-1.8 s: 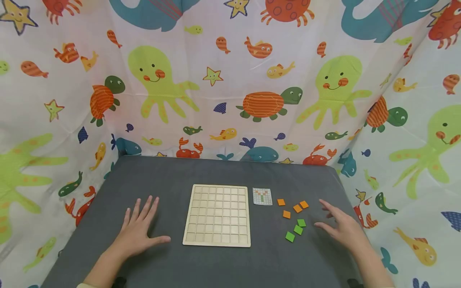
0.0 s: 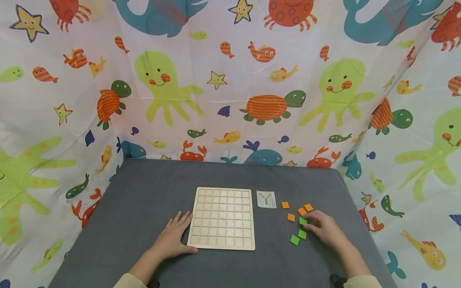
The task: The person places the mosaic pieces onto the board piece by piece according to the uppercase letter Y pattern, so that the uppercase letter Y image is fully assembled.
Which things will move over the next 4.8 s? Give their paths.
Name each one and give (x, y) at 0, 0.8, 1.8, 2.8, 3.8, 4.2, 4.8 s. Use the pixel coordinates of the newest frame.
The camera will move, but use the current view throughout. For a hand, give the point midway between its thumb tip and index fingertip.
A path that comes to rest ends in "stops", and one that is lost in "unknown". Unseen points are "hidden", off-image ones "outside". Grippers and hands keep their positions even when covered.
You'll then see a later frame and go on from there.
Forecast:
green square mosaic tile: (303, 222) (283, 216) (253, 215) (235, 221) (223, 229) stops
right hand: (303, 221) (284, 217) (254, 216) (236, 221) (225, 229) stops

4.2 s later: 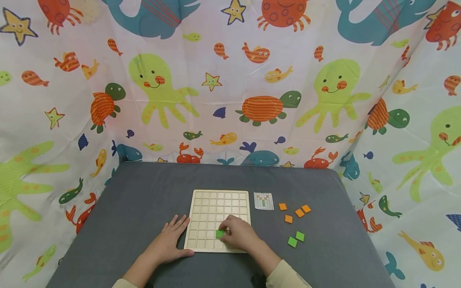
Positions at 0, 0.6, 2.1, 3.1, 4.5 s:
right hand: (222, 233) (219, 234) (245, 220) (263, 222) (294, 226)

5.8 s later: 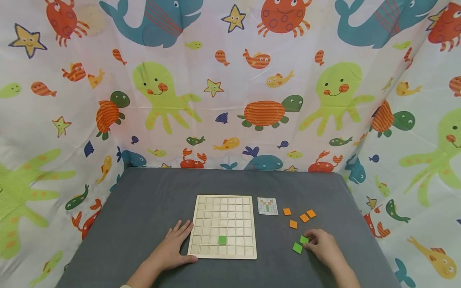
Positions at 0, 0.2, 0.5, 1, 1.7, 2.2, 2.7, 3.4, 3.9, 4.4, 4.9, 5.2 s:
green square mosaic tile: (304, 239) (303, 235) (297, 231) (286, 226) (273, 223) (264, 223) (256, 223) (241, 224) (233, 225) (227, 226) (222, 228) (222, 230)
right hand: (304, 240) (302, 236) (297, 230) (285, 226) (273, 223) (264, 223) (256, 222) (243, 222) (234, 224) (228, 225) (224, 227) (224, 228)

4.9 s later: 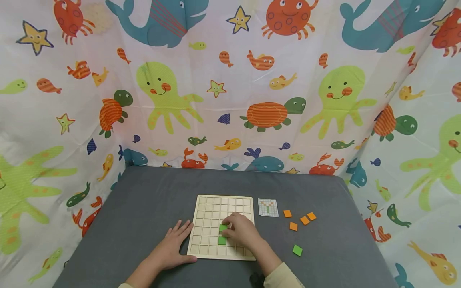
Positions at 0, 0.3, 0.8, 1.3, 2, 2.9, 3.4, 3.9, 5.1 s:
right hand: (224, 228) (224, 229) (225, 230) (223, 230) (229, 226) (243, 223) (256, 224) (266, 224) (294, 238)

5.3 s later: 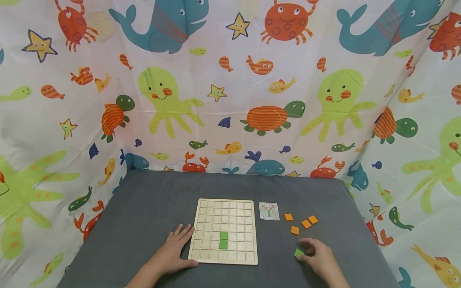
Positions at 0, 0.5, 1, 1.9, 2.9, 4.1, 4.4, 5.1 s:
green square mosaic tile: (299, 254) (299, 254) (294, 243) (275, 228) (257, 223) (237, 223) (232, 222) (225, 226)
right hand: (298, 248) (298, 254) (293, 243) (274, 228) (257, 223) (238, 221) (232, 221) (224, 225)

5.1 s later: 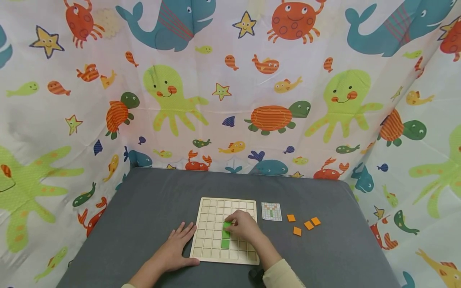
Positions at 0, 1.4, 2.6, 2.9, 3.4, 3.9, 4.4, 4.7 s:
right hand: (227, 224) (231, 219) (257, 213) (264, 211) (279, 210) (292, 210) (304, 209) (310, 212)

